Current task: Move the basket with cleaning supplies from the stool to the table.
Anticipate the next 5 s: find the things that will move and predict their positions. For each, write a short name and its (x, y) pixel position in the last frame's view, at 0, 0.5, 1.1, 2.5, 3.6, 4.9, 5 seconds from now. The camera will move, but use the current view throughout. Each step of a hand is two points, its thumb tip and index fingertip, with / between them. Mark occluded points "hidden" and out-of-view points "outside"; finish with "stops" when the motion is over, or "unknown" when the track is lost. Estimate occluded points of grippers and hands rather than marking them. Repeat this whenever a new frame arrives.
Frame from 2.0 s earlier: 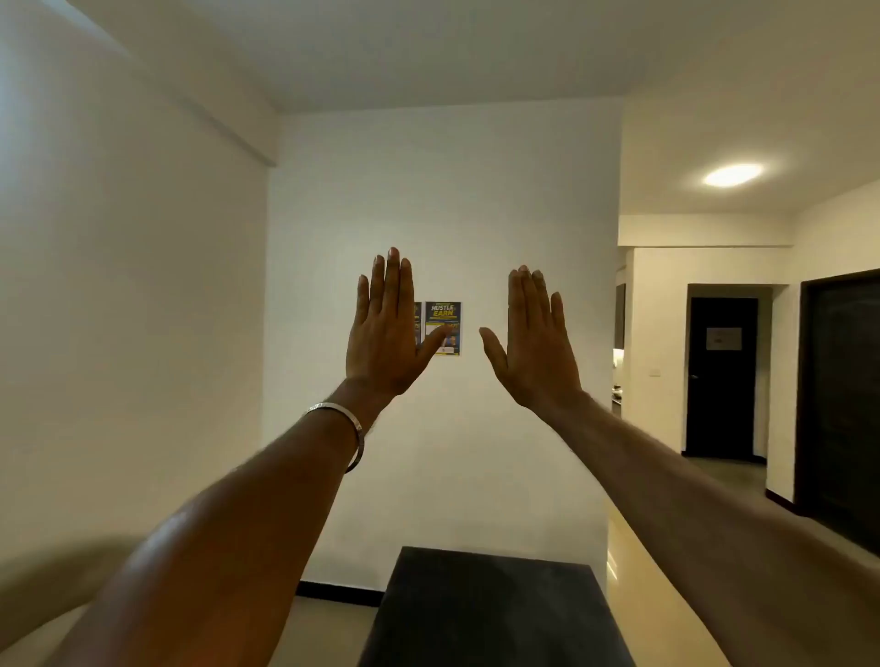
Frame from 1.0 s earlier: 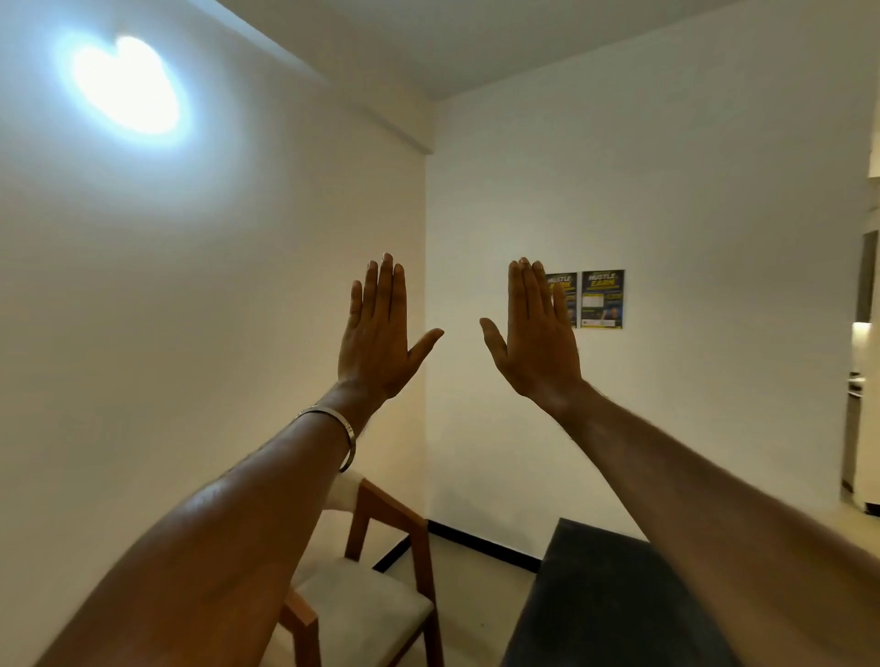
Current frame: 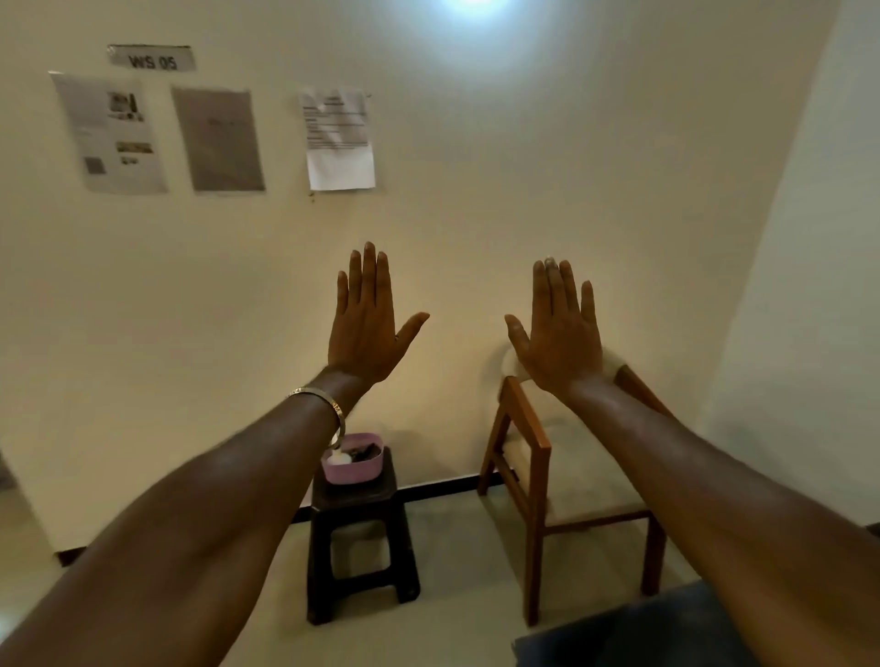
pink plastic basket: (353, 461) (353, 461) (353, 461) (353, 461) (352, 462) (352, 426) (353, 424)
white spray bottle with blue nozzle: (338, 455) (338, 455) (338, 455) (338, 455) (333, 456) (330, 418) (332, 416)
checkered cloth rag: (364, 451) (364, 451) (364, 451) (364, 451) (360, 454) (361, 421) (363, 420)
left hand: (422, 312)/(378, 258) (341, 374)/(306, 331) (306, 342)/(283, 311) (308, 424)/(299, 414) (323, 461)/(317, 450) (319, 420)/(320, 409) (322, 416)/(322, 405)
right hand: (512, 316)/(544, 267) (426, 366)/(448, 324) (366, 340)/(385, 310) (362, 412)/(378, 401) (371, 449)/(378, 444) (378, 421)/(383, 414) (379, 420)/(385, 412)

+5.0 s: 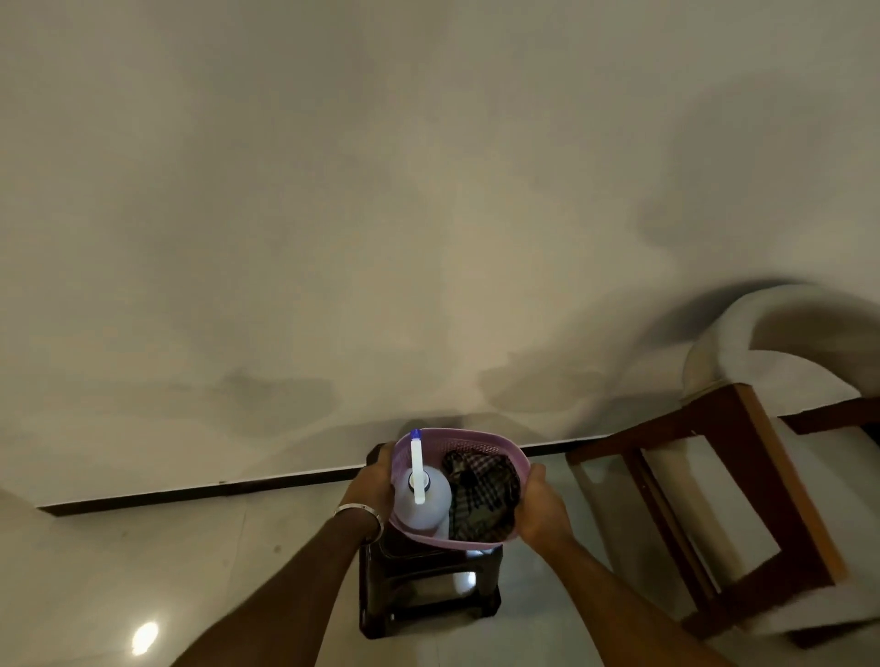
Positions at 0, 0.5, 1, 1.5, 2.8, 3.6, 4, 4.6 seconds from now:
pink plastic basket: (458, 488) (520, 604) outside outside hidden hidden hidden hidden
white spray bottle with blue nozzle: (421, 488) (475, 616) outside outside hidden hidden hidden hidden
checkered cloth rag: (481, 494) (554, 619) outside outside hidden hidden hidden hidden
left hand: (399, 478)/(395, 444) (456, 590)/(441, 532) outside outside unknown
right hand: (515, 499)/(524, 476) (624, 637)/(621, 600) outside unknown

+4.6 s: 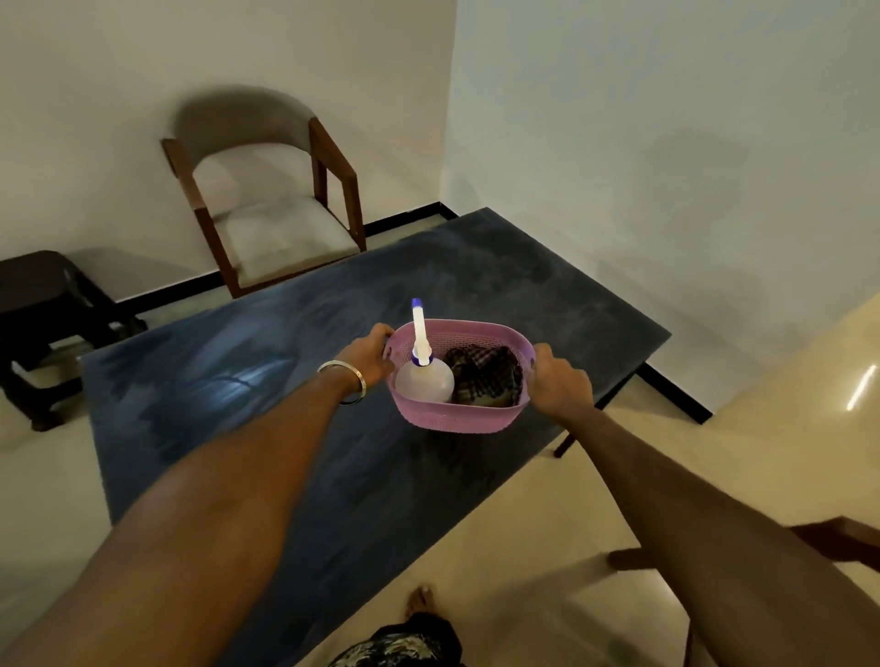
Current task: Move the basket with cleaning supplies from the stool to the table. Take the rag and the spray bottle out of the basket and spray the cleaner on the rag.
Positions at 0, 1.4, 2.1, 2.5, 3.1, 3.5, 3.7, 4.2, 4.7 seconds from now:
pink plastic basket: (459, 377) (391, 283) stops
white spray bottle with blue nozzle: (422, 367) (375, 273) stops
checkered cloth rag: (484, 375) (405, 275) (404, 273) (404, 275) (398, 281) (397, 284) (397, 284) (407, 281) (418, 244)
left hand: (396, 359)/(394, 335) (353, 273)/(338, 270) (355, 268)/(338, 267) (354, 275)/(327, 257) (375, 263)/(359, 252) (388, 267)/(361, 254) (386, 267)/(361, 254) (387, 262)/(357, 251) (388, 262)/(355, 247)
right hand: (521, 370)/(530, 363) (428, 250)/(428, 245) (426, 251)/(423, 241) (425, 254)/(423, 241) (405, 278)/(390, 262) (404, 282)/(392, 268) (404, 281)/(389, 263) (407, 279)/(398, 273) (411, 235)/(411, 236)

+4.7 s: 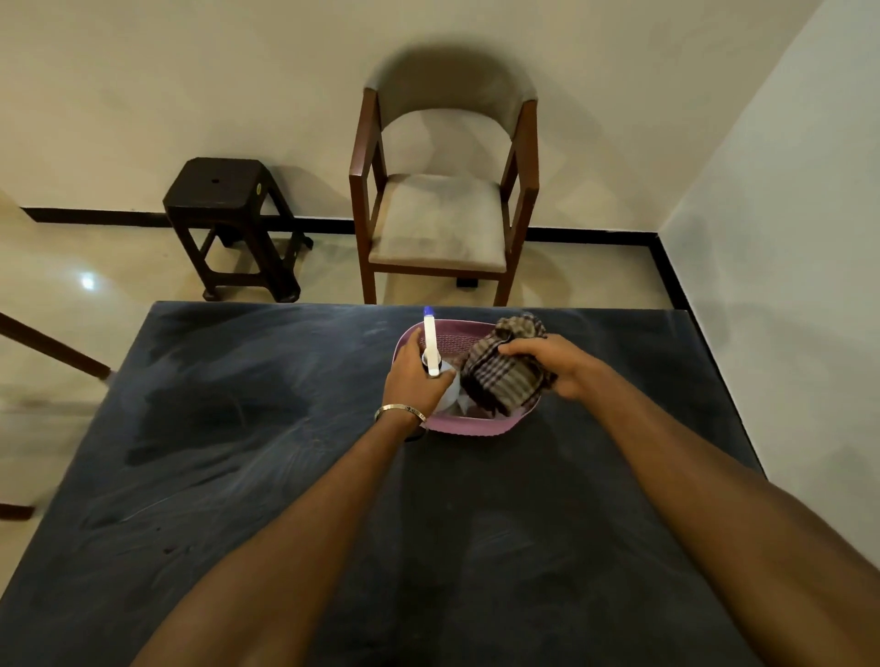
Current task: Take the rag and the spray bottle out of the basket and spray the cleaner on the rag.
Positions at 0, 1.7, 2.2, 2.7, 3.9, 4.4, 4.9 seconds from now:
white spray bottle with blue nozzle: (436, 374) (439, 376) (441, 353) (459, 387) outside outside outside
checkered cloth rag: (505, 369) (527, 395) (549, 409) hidden (613, 547) (596, 598) (591, 538)
left hand: (452, 370)/(425, 327) (457, 363)/(429, 318) (459, 326)/(435, 307) (482, 326)/(482, 305) outside (502, 599)/(496, 615) (475, 622)/(458, 630)
right hand: (500, 351)/(506, 347) (573, 381)/(528, 360) (607, 395)/(551, 375) unknown

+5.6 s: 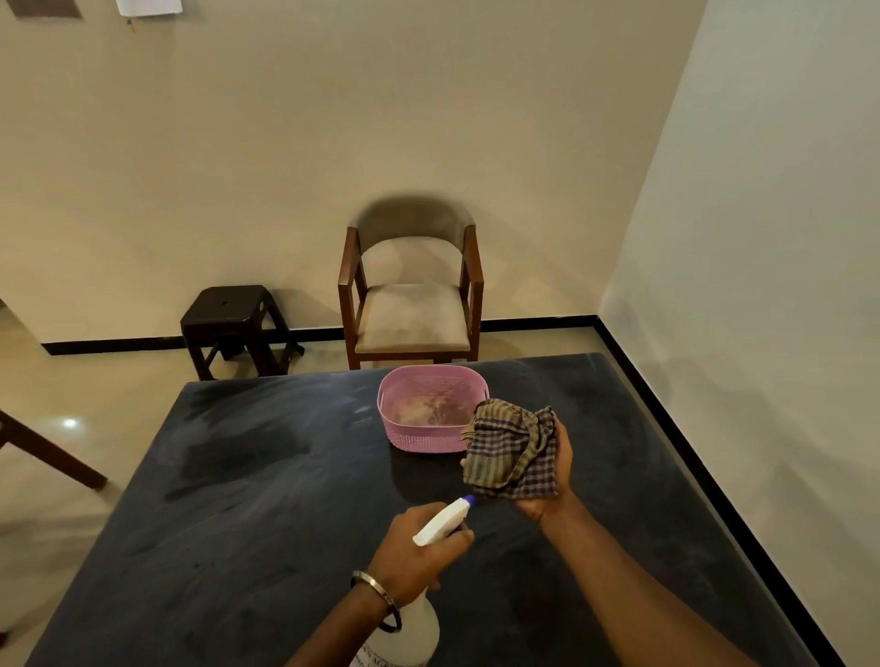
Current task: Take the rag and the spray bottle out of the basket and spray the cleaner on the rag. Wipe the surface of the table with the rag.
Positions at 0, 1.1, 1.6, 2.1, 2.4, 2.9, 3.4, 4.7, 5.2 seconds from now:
white spray bottle with blue nozzle: (408, 612) (426, 572) (422, 433) (413, 368) (418, 391) (417, 407) (412, 403) stops
checkered cloth rag: (512, 448) hidden (499, 405) (480, 377) (485, 395) (489, 404) (488, 410) (399, 608) outside
left hand: (471, 531)/(470, 528) (482, 494)/(471, 489) (450, 382)/(437, 359) (433, 322)/(415, 301) (438, 357)/(421, 338) (436, 383)/(417, 359) (422, 395)/(402, 358) (281, 600)/(252, 536) (71, 648)/(58, 578)

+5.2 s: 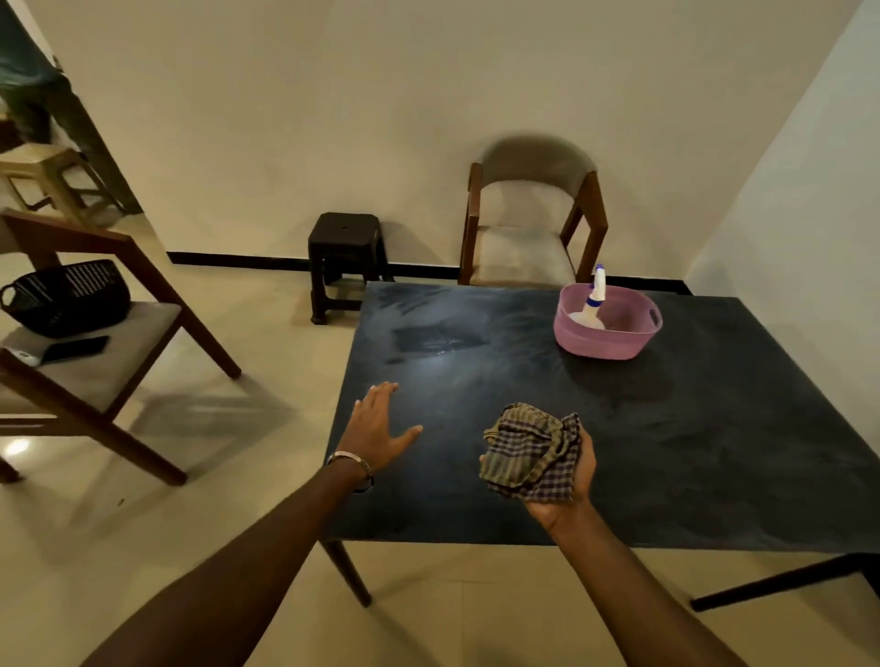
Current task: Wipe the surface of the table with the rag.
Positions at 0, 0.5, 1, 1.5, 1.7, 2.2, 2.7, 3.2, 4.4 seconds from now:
checkered cloth rag: (531, 452) (457, 438) (442, 413) (384, 449) (381, 451) (413, 414) (392, 480) (334, 497) (345, 482)
left hand: (420, 425)/(393, 382) (374, 436)/(349, 398) (368, 426)/(349, 393) (334, 415)/(330, 384) (327, 424)/(325, 395) (312, 419)/(312, 394) (341, 420)/(342, 395) (331, 427)/(334, 402) (345, 392)/(334, 377)
right hand: (565, 422)/(516, 410) (477, 396)/(444, 401) (461, 375)/(430, 382) (358, 471)/(373, 429) (357, 467)/(365, 426) (385, 411)/(410, 396) (372, 499)/(381, 461) (299, 528)/(312, 489) (318, 491)/(312, 460)

